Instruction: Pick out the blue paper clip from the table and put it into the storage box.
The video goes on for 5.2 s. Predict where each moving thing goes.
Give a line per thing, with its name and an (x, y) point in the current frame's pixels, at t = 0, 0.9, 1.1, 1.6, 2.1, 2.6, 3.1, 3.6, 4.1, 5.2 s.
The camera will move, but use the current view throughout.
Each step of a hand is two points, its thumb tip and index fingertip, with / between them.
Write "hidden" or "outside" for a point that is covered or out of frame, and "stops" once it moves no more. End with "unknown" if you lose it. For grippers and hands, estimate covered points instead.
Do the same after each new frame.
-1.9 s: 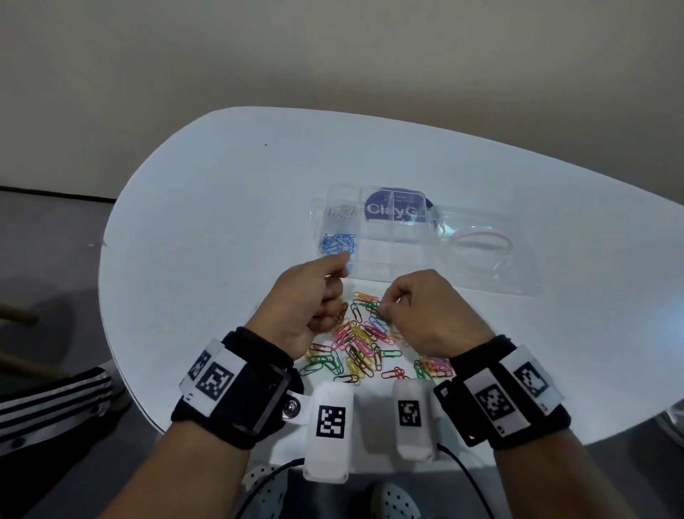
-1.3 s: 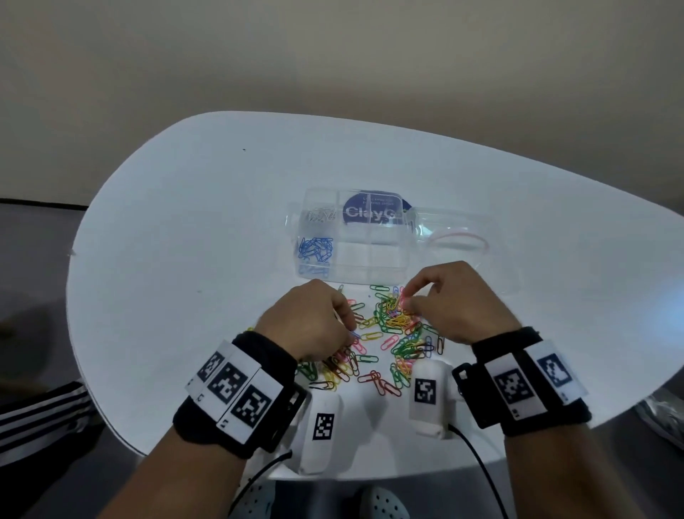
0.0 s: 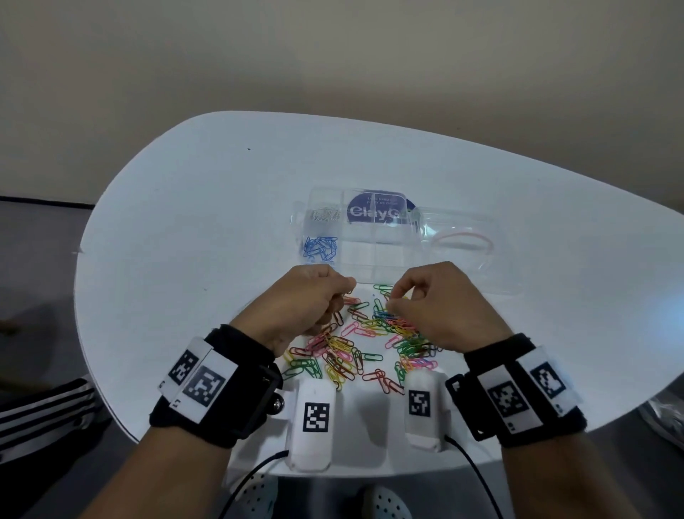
bunch of blue paper clips: hidden (328, 297) (362, 315) (341, 297) (381, 317) hidden hidden hidden (373, 304) (354, 300)
left hand: (354, 282)/(340, 295) (349, 277)/(366, 293) (375, 291)/(382, 302) (351, 282)/(359, 283) (396, 272)/(397, 295) (398, 277)/(412, 288) (408, 276)/(400, 304) (389, 264)/(371, 295) (394, 270)/(377, 299) (368, 280)/(359, 287)
right hand: (388, 303)/(394, 305) (383, 284)/(384, 292) (391, 264)/(386, 269) (399, 308)/(414, 314) (420, 273)/(425, 279) (444, 322)/(450, 328) (424, 310)/(436, 316) (443, 348)/(453, 333) (443, 338)/(450, 345) (434, 330)/(443, 332)

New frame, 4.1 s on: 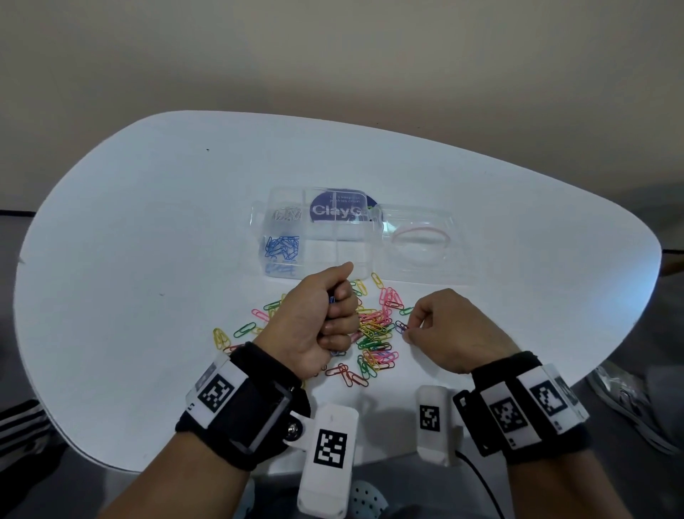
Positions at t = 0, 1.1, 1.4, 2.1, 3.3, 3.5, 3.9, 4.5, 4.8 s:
bunch of blue paper clips: (332, 300) (314, 297) (300, 298) (316, 306) (339, 313) hidden hidden hidden hidden
left hand: (353, 266)/(335, 295) (327, 276)/(317, 284) (311, 281)/(309, 277) (338, 271)/(335, 285) (355, 278)/(343, 299) (335, 266)/(311, 294) (332, 261)/(309, 290) (327, 258)/(307, 287) (326, 259)/(308, 288)
right hand: (404, 329)/(410, 335) (394, 322)/(402, 324) (382, 357)/(395, 355) (385, 322)/(396, 324) (383, 282)/(383, 288) (382, 322)/(373, 325) (380, 328)/(373, 327) (380, 330)/(379, 332) (384, 329)/(382, 328)

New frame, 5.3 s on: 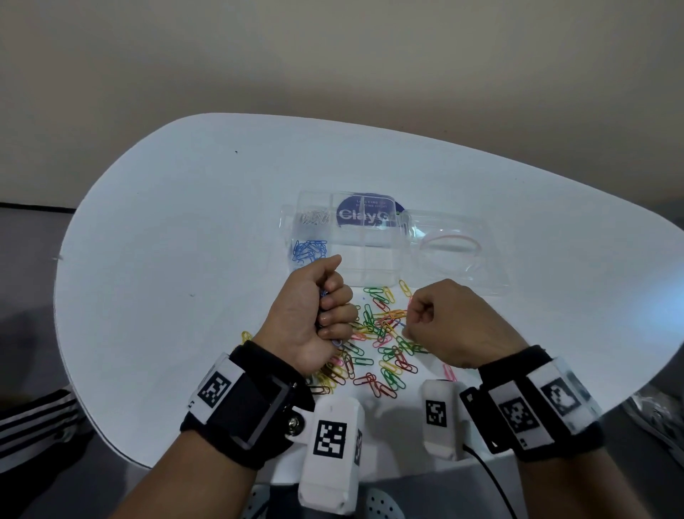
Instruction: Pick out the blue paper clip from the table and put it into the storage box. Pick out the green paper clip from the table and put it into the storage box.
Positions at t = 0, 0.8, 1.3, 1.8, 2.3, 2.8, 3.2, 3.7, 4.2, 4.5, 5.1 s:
bunch of blue paper clips: (323, 294) (335, 313) (301, 222) (307, 245) stops
left hand: (343, 260)/(326, 289) (343, 281)/(350, 283) (292, 179)/(306, 192) (284, 196)/(296, 208) (306, 311)/(302, 316) (326, 297)/(323, 303) (342, 295)/(322, 284) (338, 288)/(313, 276) (332, 276)/(322, 282) (335, 279)/(338, 267) (339, 277)/(345, 286)
right hand: (408, 327)/(412, 332) (342, 313)/(349, 334) (402, 259)/(407, 285) (426, 257)/(426, 277) (352, 314)/(351, 318) (353, 309)/(355, 312) (369, 316)/(363, 317) (356, 330)/(352, 329) (351, 329)/(349, 334) (352, 325)/(354, 331) (340, 293)/(345, 286)

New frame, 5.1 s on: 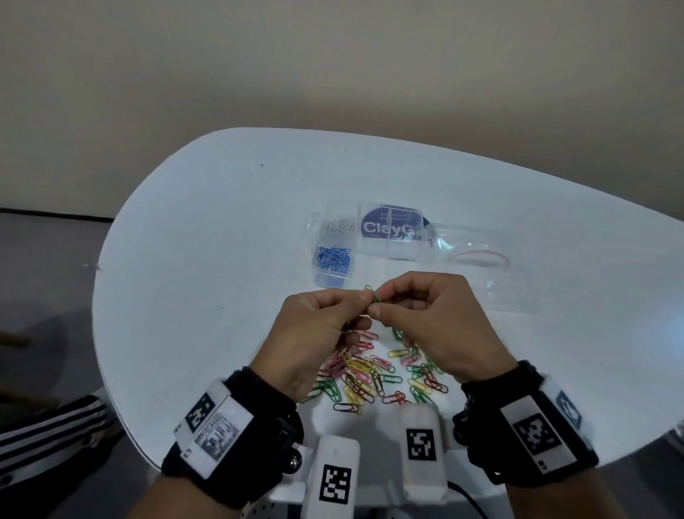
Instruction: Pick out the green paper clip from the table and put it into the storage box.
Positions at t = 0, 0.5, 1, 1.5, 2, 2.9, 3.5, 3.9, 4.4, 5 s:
bunch of green paper clips: (373, 295) (369, 296) (348, 314) hidden hidden hidden hidden (372, 325) hidden hidden
left hand: (369, 293)/(375, 302) (365, 290)/(361, 295) (351, 286)/(361, 288) (357, 285)/(372, 304) (373, 292)/(385, 315) (385, 325)/(402, 313) (373, 286)/(369, 294) (390, 288)/(394, 308) (429, 352)/(408, 345) (400, 319)/(392, 333)
right hand: (371, 310)/(376, 303) (367, 302)/(373, 301) (370, 302)/(361, 288) (393, 327)/(401, 325) (395, 326)/(396, 329) (401, 312)/(393, 299) (417, 294)/(414, 307) (416, 298)/(418, 308) (429, 347)/(438, 357) (450, 322)/(455, 331)

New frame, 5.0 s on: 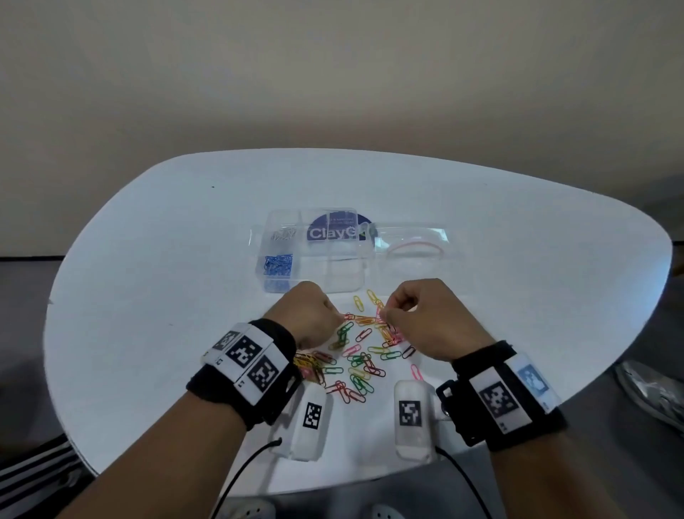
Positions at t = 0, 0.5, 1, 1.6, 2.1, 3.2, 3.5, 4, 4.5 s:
bunch of green paper clips: hidden hidden hidden (307, 326) hidden (320, 347) (305, 341) (298, 343) (324, 346)
left hand: (341, 314)/(335, 327) (357, 339)/(337, 325) (355, 301)/(340, 310) (320, 293)/(325, 305) (338, 357)/(333, 362) (335, 328)/(334, 329) (320, 324)/(312, 325) (318, 316)/(311, 324) (342, 311)/(337, 330)
right hand: (381, 310)/(386, 318) (381, 307)/(386, 299) (366, 299)/(367, 291) (332, 290)/(330, 289) (348, 385)/(371, 387) (344, 339)/(351, 336) (354, 342)/(356, 345) (355, 358)/(359, 360) (382, 322)/(388, 327)

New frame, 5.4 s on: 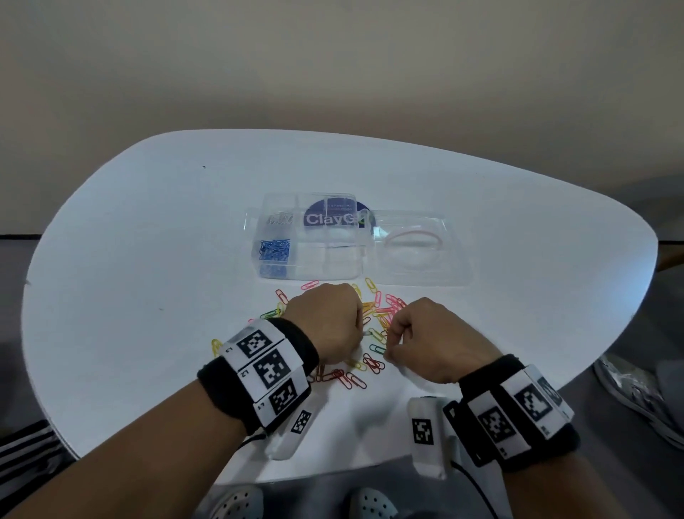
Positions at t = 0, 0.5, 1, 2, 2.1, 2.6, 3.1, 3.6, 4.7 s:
bunch of green paper clips: (292, 325) (272, 320) (268, 324) (293, 336) (293, 332) hidden hidden hidden (269, 327)
green paper clip: hidden hidden hidden hidden hidden hidden hidden (324, 358) (310, 303)
left hand: (365, 329)/(361, 332) (289, 292)/(281, 300) (282, 292)/(277, 308) (306, 295)/(312, 312) (308, 293)/(315, 311) (309, 275)/(292, 316) (292, 365)/(305, 359) (291, 361)/(300, 352) (305, 316)/(303, 335)
right hand: (385, 349)/(391, 352) (336, 323)/(343, 324) (306, 311)/(311, 318) (306, 311)/(309, 315) (305, 308)/(313, 312) (299, 303)/(311, 307) (308, 363)/(319, 353) (332, 354)/(332, 361) (309, 317)/(316, 314)

